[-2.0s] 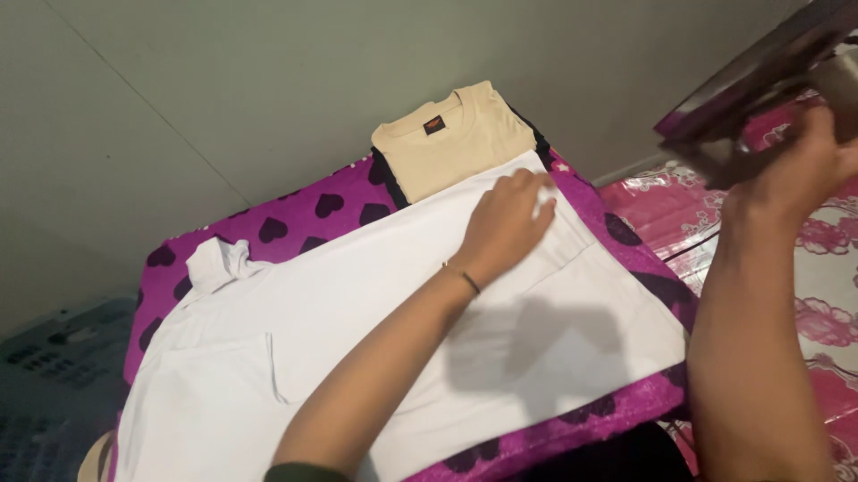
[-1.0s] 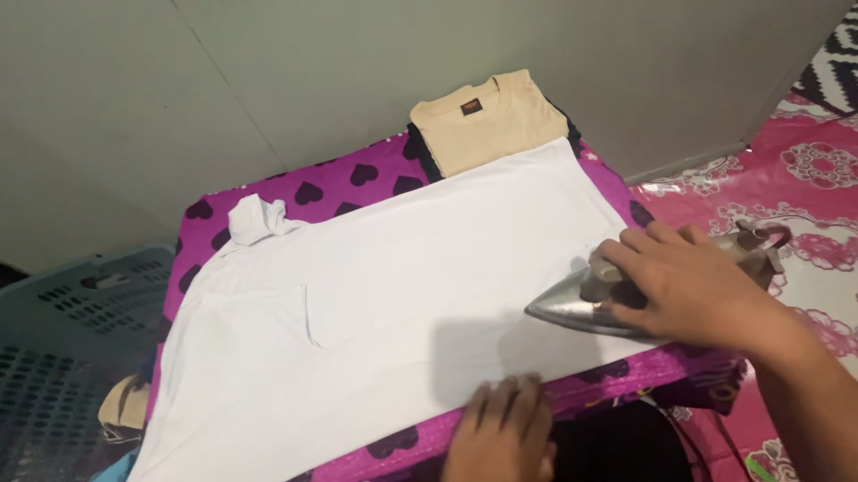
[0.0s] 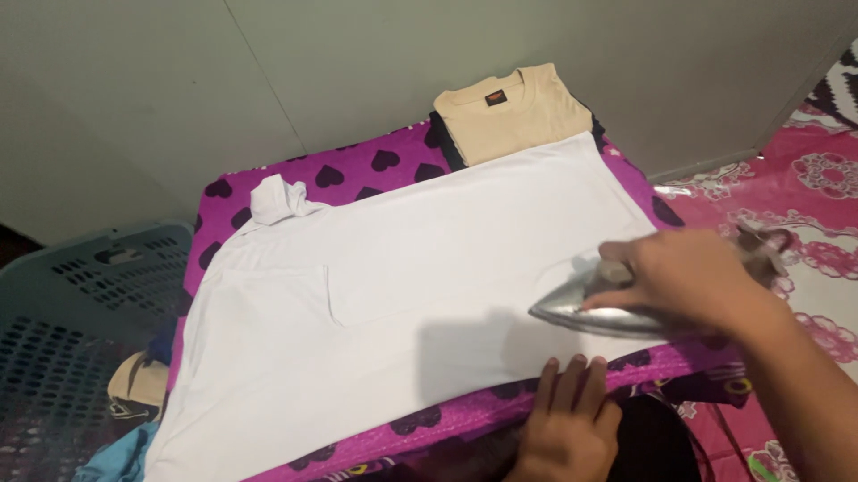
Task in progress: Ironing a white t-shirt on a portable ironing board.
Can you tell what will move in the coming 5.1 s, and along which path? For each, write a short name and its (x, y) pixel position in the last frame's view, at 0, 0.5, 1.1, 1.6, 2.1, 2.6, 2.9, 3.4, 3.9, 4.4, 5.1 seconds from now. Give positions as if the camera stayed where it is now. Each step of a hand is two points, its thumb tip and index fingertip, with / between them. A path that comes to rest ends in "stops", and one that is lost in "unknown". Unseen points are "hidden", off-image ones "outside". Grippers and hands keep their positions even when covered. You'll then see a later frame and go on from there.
metal clothes iron: (641, 295) (627, 290) (588, 306) (561, 310) (530, 319) (503, 323) (503, 353) (431, 347) (400, 348) (439, 371) (382, 390)
left hand: (612, 430)/(601, 405) (590, 434)/(582, 413) (517, 426)/(506, 382) (501, 423)/(492, 390) (438, 442)/(420, 407) (429, 442)/(410, 420) (241, 440)/(233, 432) (173, 457)/(150, 477) (162, 465)/(153, 465) outside/(169, 461) outside/(154, 461)
right hand: (585, 305)/(616, 266) (577, 298)/(607, 260) (549, 319)/(569, 284) (511, 326)/(526, 283) (473, 335)/(487, 294) (447, 342)/(466, 301) (440, 376)/(455, 332) (371, 371)/(385, 327) (343, 372)/(361, 331) (381, 408)/(398, 358) (313, 440)/(327, 382)

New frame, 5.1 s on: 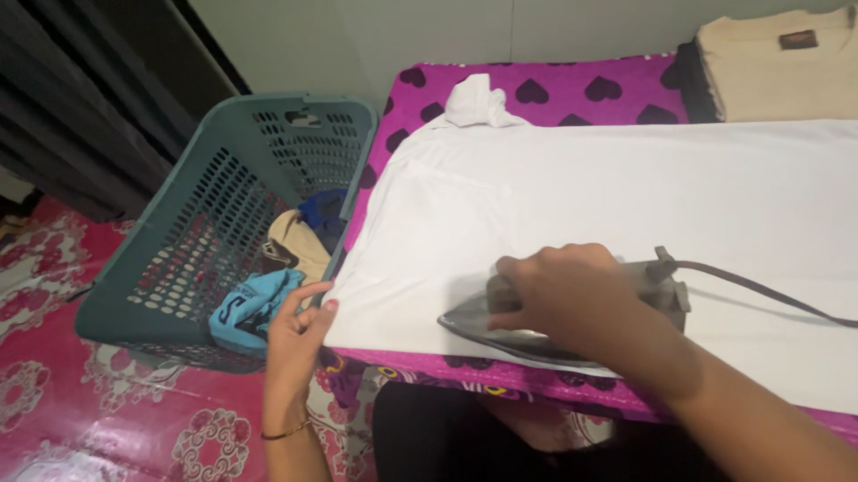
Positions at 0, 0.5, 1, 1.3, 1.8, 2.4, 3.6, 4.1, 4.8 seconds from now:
metal clothes iron: (563, 313) (518, 327) (458, 311) (449, 310) (497, 318) (475, 289) (502, 241) (491, 225) (491, 206)
left hand: (332, 306)/(330, 287) (330, 313)/(323, 285) (323, 330)/(308, 289) (338, 282)/(336, 257) (365, 253)/(360, 224) (360, 316)/(338, 286) (381, 319)/(369, 294) (518, 381)/(506, 338) (524, 385)/(505, 340)
right hand: (485, 327)/(507, 285) (445, 346)/(465, 299) (395, 321)/(420, 280) (387, 317)/(412, 276) (430, 319)/(457, 280) (414, 283)/(444, 248) (438, 231)/(475, 203) (429, 210)/(458, 189) (433, 194)/(463, 172)

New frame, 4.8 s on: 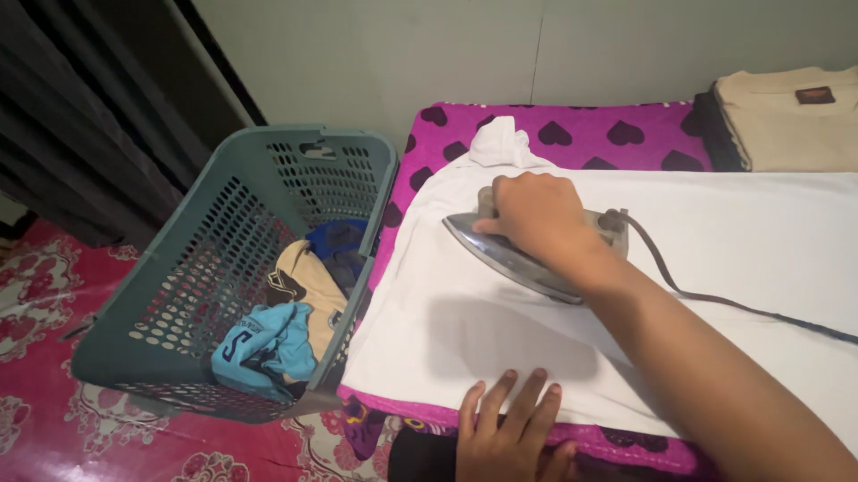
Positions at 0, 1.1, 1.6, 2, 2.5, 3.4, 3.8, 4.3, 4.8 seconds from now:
metal clothes iron: (534, 245) (554, 259) (583, 229) (621, 337) (565, 293) (677, 382) (758, 401) (779, 391) (830, 380)
left hand: (573, 442)/(550, 390) (570, 443)/(554, 391) (571, 447)/(555, 395) (573, 451)/(555, 419) outside/(692, 481) (616, 455)/(622, 434) (615, 460)/(621, 442) (706, 480)/(710, 459) outside/(779, 463)
right hand: (473, 230)/(505, 208) (497, 241)/(528, 222) (526, 227)/(566, 197) (550, 321)/(583, 284) (506, 283)/(541, 253) (597, 380)/(622, 332) (671, 397)/(687, 345) (700, 377)/(727, 336) (746, 357)/(779, 323)

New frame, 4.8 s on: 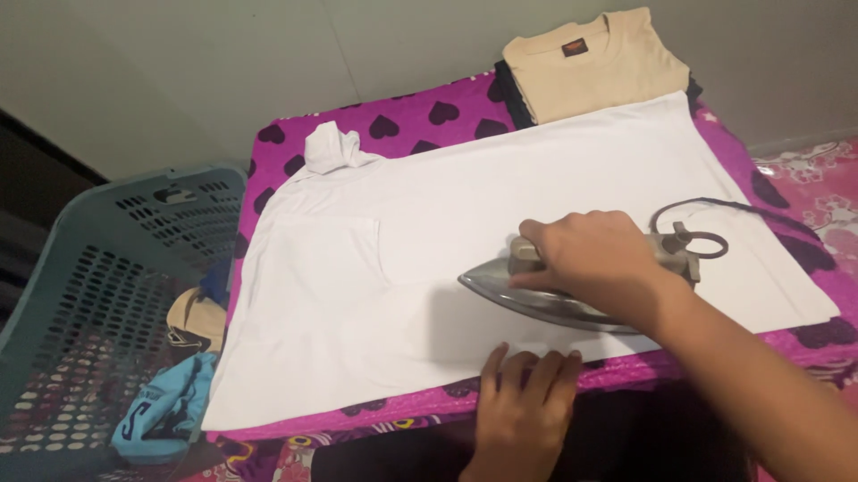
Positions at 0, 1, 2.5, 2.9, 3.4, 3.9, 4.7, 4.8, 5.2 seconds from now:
metal clothes iron: (576, 278) (723, 273) (857, 47) (820, 49) (820, 46) (789, 47) (726, 73) stops
white t-shirt: (483, 254) (483, 254) (483, 254) (483, 254) (483, 254) (483, 254) (495, 275) (491, 272) (485, 274)
left hand: (568, 396)/(571, 357) (579, 397)/(571, 362) (575, 410)/(564, 383) (581, 414)/(568, 390) (584, 418)/(570, 391) (585, 417)/(572, 389) (284, 230)/(285, 214) (265, 219)/(261, 206) (269, 216)/(256, 211)
right hand: (516, 282)/(539, 244) (647, 257)/(700, 227) outside outside outside (834, 30)/outside (620, 133)/(620, 106) (598, 141)/(589, 112) (599, 141)/(596, 120)

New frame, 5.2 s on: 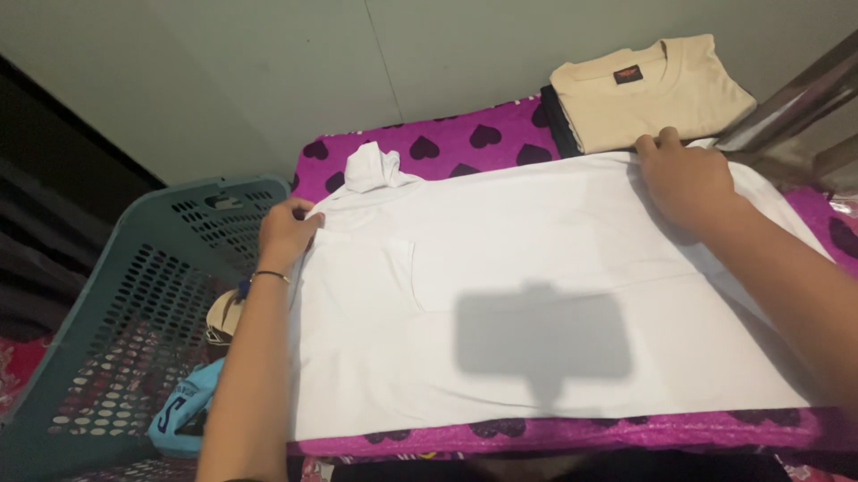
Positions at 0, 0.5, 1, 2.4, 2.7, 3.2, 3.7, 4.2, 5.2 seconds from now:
metal clothes iron: (798, 120) (798, 120) (798, 120) (798, 120) (798, 120) (798, 120) (588, 241) (441, 324) (432, 340)
white t-shirt: (523, 295) (541, 285) (526, 284) stops
left hand: (324, 218)/(312, 213) (351, 274)/(338, 263) (403, 410)/(400, 377) (329, 432)/(331, 391) (466, 454)/(457, 406) (479, 446)/(475, 406) (469, 446)/(478, 402) (470, 453)/(472, 399) (288, 435)/(295, 405)
right hand: (656, 175)/(654, 153) (600, 220)/(602, 186) (480, 353)/(462, 321) (449, 334)/(445, 280) (498, 252)/(493, 204) unknown

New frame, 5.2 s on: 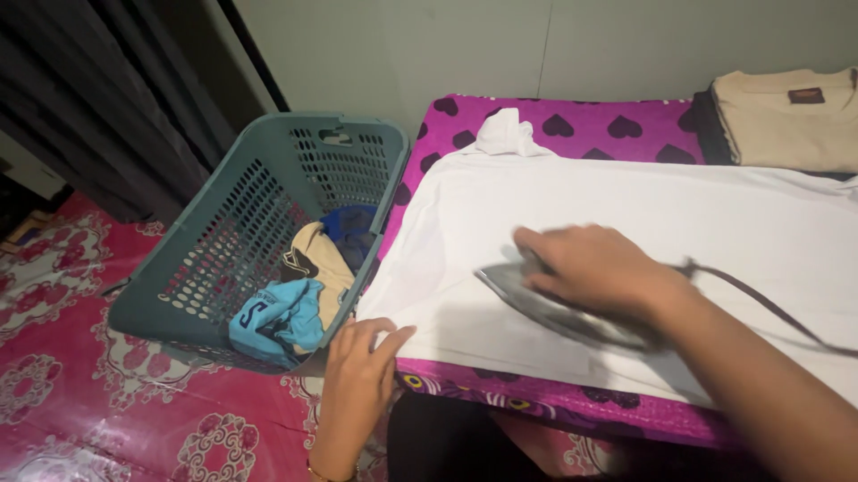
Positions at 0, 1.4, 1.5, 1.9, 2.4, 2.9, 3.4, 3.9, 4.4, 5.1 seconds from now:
metal clothes iron: (579, 297) (544, 336) (555, 342) (490, 322) (531, 319) (563, 302) (651, 325) (681, 316) (639, 249) (718, 237)
left hand: (392, 354)/(407, 328) (373, 352)/(369, 345) (374, 353)/(370, 346) (374, 351)/(369, 345) (474, 387)/(472, 371) (549, 406)/(540, 360) (574, 419)/(571, 371) (646, 424)/(642, 372) (654, 426)/(656, 374) (648, 429)/(654, 378)
right hand: (529, 280)/(525, 248) (480, 331)/(457, 303) (490, 333)/(468, 303) (448, 324)/(427, 288) (486, 310)/(474, 275) (511, 288)/(504, 248) (590, 296)/(580, 255) (621, 285)/(611, 240) (601, 223)/(604, 192) (645, 229)/(684, 193)

